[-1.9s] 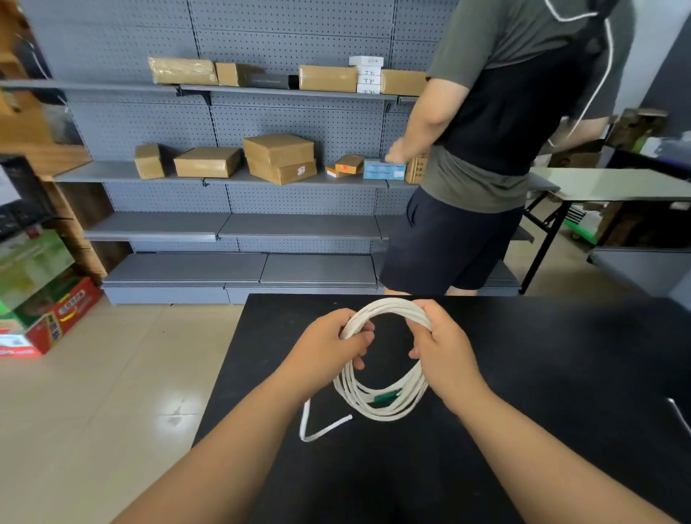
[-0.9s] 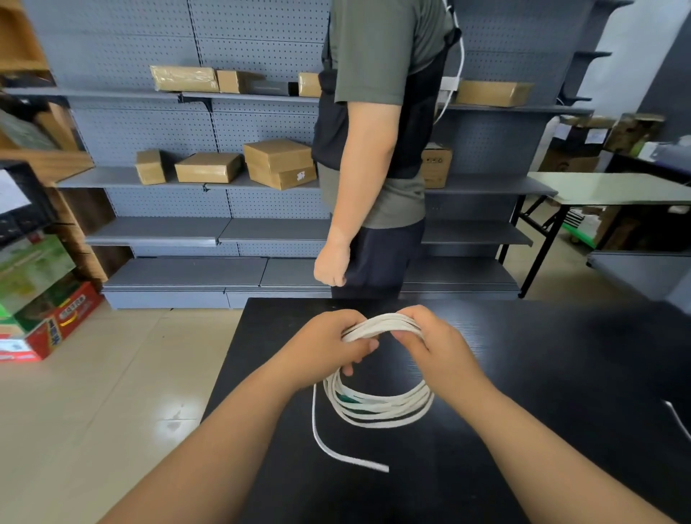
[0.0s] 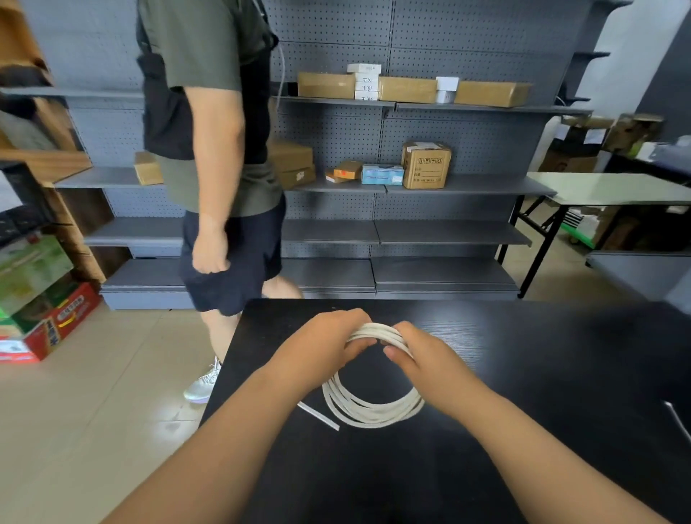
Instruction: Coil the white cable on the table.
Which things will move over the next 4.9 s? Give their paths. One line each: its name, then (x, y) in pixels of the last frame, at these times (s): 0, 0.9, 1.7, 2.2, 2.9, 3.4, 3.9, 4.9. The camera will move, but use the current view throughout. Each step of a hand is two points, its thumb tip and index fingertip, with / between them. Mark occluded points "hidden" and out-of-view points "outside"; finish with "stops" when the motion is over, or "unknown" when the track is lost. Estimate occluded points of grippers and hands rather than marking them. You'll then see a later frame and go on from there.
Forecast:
white cable: (374, 376) (380, 354) (385, 345) (382, 338) (380, 335) (384, 325) (395, 285) (385, 261)
left hand: (374, 334)/(371, 330) (367, 315)/(360, 326) (369, 307)/(367, 315) (373, 304)/(366, 307) (379, 297)/(373, 299) (371, 298)/(371, 276) (398, 327)/(368, 242) (376, 276)/(372, 205)
right hand: (382, 341)/(384, 338) (395, 316)/(399, 304) (408, 312)/(407, 311) (408, 303)/(409, 301) (396, 303)/(385, 298) (402, 298)/(397, 294) (412, 258)/(407, 256) (401, 241)/(387, 236)

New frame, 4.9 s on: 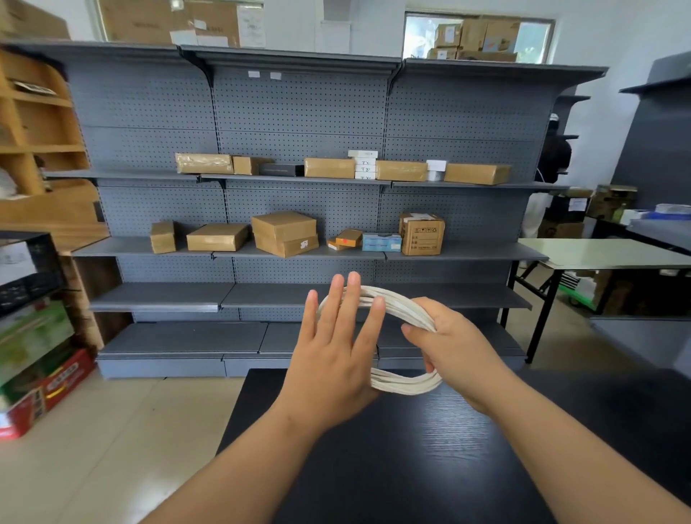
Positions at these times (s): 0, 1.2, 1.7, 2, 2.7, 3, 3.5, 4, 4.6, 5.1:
white cable: (387, 340) (381, 364) (384, 366) (389, 374) (391, 376) (389, 377) (398, 346) (405, 338) (412, 334) (411, 334)
left hand: (378, 354)/(374, 290) (346, 367)/(347, 362) (348, 386)/(359, 367) (342, 399)/(360, 379) (346, 409)/(354, 389) (361, 368)/(362, 364) (381, 355)/(362, 320) (368, 342)/(356, 323) (372, 316)/(332, 293) (336, 331)/(370, 297)
right hand: (401, 321)/(387, 317) (394, 358)/(386, 345) (396, 423)/(395, 360) (423, 412)/(410, 386) (421, 406)/(412, 384) (423, 414)/(414, 391) (426, 348)/(419, 337) (430, 337)/(427, 329) (439, 333)/(429, 324) (435, 330)/(429, 325)

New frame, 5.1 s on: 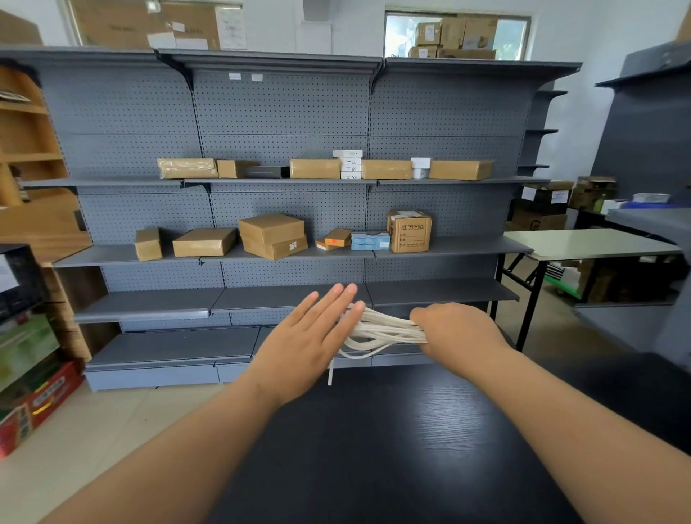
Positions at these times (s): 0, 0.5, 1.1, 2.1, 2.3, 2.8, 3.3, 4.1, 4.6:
white cable: (398, 331) (394, 341) (381, 349) (377, 363) (380, 366) (383, 370) (386, 373) (392, 369) (396, 356)
left hand: (324, 331)/(356, 296) (352, 372)/(373, 301) (356, 345)/(359, 335) (350, 355)/(350, 354) (352, 358)/(355, 354) (364, 362)/(350, 356) (359, 367)/(350, 361) (362, 363)/(357, 356) (372, 359)/(365, 353)
right hand: (422, 325)/(416, 320) (410, 330)/(404, 322) (419, 380)/(411, 360) (393, 360)/(393, 349) (400, 361)/(390, 350) (389, 368)/(400, 361) (402, 374)/(398, 359) (402, 364)/(407, 351) (393, 350)/(407, 341)

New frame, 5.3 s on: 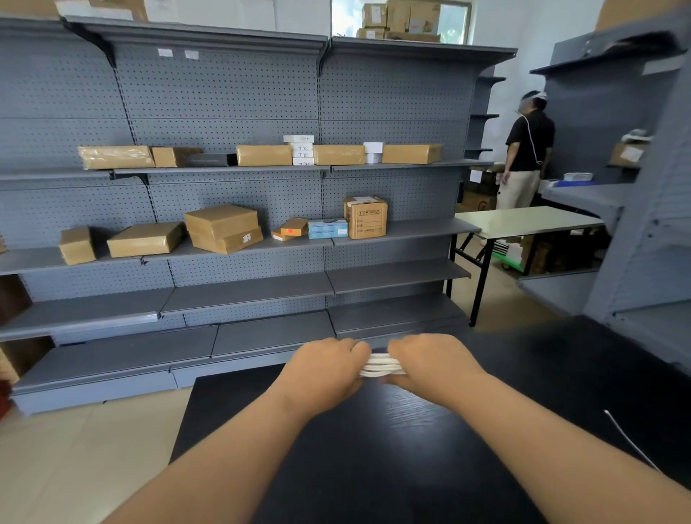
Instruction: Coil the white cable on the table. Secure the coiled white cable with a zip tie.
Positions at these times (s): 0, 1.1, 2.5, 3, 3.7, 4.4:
white cable: (380, 365) (520, 428) (541, 446) (540, 446) (534, 451) (529, 440)
white zip tie: (638, 448) (638, 448) (648, 432) (641, 442) (598, 418) (600, 435)
left hand: (357, 377)/(352, 363) (500, 428)/(495, 416) (550, 448)/(523, 422) (549, 449)/(523, 424) (540, 457)/(514, 444) (527, 444)/(515, 421)
right hand: (372, 369)/(389, 347) (527, 430)/(516, 412) (625, 436)/(629, 428) (619, 441)/(616, 445) (579, 428)/(567, 422) (587, 449)/(579, 442)

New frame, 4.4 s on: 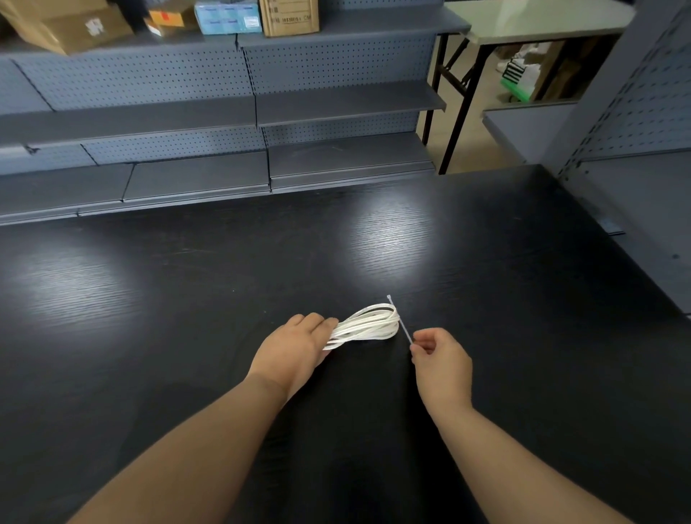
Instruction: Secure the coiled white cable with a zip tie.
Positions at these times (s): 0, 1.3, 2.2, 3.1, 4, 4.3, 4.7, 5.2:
white zip tie: (411, 341) (356, 353) (353, 347) (350, 323) (352, 317) stops
left hand: (335, 336)/(339, 305) (334, 333)/(339, 300) (330, 341)/(339, 300) (354, 355)/(339, 309) (336, 314)/(337, 325) (346, 302)/(342, 322) (345, 299)/(342, 308) (348, 303)/(350, 305)
right hand: (416, 344)/(413, 334) (366, 369)/(365, 355) (364, 361)/(360, 348) (353, 312)/(351, 319) (361, 318)/(357, 312) stops

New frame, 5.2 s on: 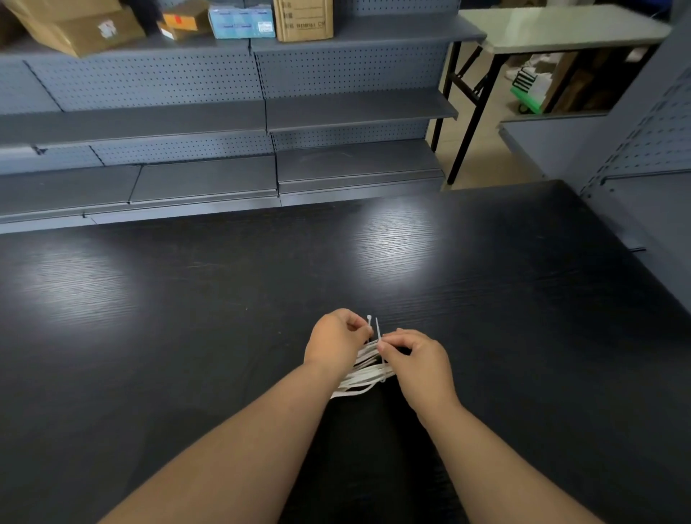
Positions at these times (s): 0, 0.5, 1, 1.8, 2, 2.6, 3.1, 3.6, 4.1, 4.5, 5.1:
white zip tie: (380, 346) (379, 349) (378, 351) (379, 353) (380, 354) (381, 355) (381, 355) (382, 356) stops
left hand: (367, 325)/(368, 327) (369, 329)/(372, 330) (369, 331)/(372, 333) (370, 334)/(372, 335) (370, 334)/(375, 335) (368, 333)/(376, 334) (366, 332)/(376, 334) (365, 334)/(376, 337) (370, 341)/(376, 344) (370, 360)/(376, 333) (376, 384)/(375, 332)

